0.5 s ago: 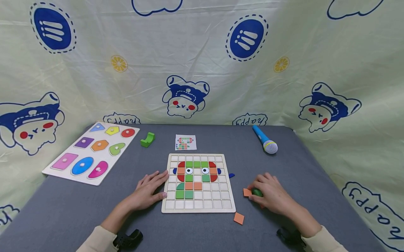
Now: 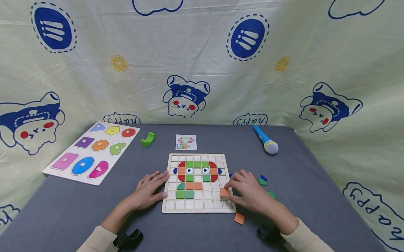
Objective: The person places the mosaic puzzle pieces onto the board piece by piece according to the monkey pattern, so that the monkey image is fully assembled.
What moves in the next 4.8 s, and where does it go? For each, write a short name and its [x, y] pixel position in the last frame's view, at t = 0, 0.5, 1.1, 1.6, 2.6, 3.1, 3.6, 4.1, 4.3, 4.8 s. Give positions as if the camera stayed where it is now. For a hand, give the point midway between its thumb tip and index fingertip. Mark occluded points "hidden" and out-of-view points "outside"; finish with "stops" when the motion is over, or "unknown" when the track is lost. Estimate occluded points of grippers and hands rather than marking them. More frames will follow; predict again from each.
orange square tile: [225, 193] [204, 194] [199, 194] stops
right hand: [232, 193] [211, 194] [207, 193] [207, 194] [234, 204] [261, 196] [273, 192] [279, 191] [277, 193] [271, 193]

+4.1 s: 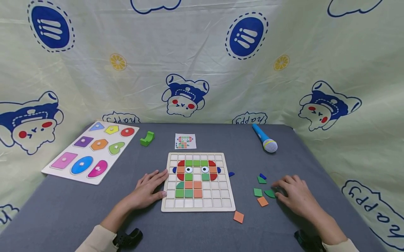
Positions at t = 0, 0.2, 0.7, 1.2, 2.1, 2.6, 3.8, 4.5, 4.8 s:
green quarter-circle tile: [270, 193] [269, 193] [266, 193] [268, 197] [235, 190] [211, 192] [207, 194] stops
right hand: [279, 190] [276, 191] [270, 192] [274, 197] [241, 190] [216, 192] [218, 194] [242, 213] [245, 215]

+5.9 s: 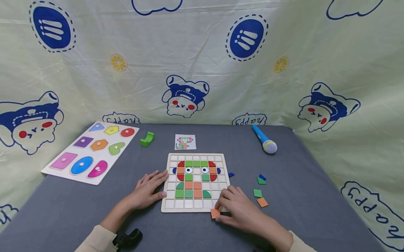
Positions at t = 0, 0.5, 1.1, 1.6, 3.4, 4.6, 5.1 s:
orange square tile: [215, 213] [186, 204] [179, 203] stops
green square tile: [258, 193] [258, 193] [258, 193] [258, 193] [258, 193] [234, 190] [202, 199]
right hand: [222, 213] [194, 203] [188, 202] [188, 203] [261, 192] [241, 191] [211, 199]

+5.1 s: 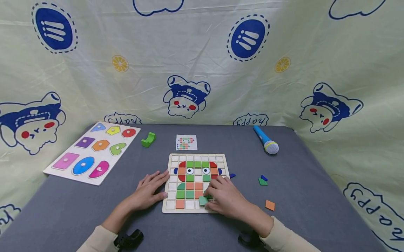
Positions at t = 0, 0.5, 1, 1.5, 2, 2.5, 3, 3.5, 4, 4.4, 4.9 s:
green square tile: [203, 200] [191, 203] stops
orange square tile: [270, 205] [270, 205] [270, 205] [270, 205] [270, 205] [270, 205] [270, 205] [257, 201] [219, 203] [203, 203] [199, 204]
right hand: [212, 200] [201, 202] [198, 203] [206, 201] [242, 198] [268, 203] [273, 205] [261, 201] [224, 203] [208, 203] [206, 203]

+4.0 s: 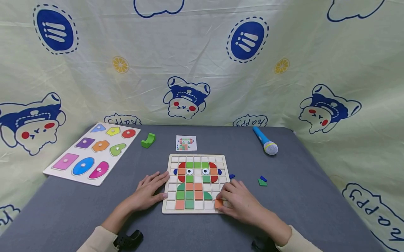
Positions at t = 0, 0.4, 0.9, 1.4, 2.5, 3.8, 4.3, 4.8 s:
orange square tile: [218, 204] [202, 204] stops
right hand: [224, 203] [208, 203] [205, 203] [208, 202] [264, 184] [265, 185] [273, 186] [274, 184]

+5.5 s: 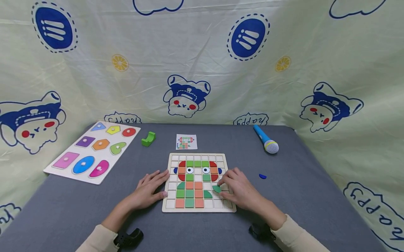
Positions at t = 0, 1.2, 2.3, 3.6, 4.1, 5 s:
green quarter-circle tile: [217, 189] [171, 203] stops
blue semicircle tile: [233, 175] [233, 175] [233, 175] [232, 173] [232, 173] [202, 184]
right hand: [226, 189] [181, 202] [210, 184] [239, 175] [238, 173] [210, 184]

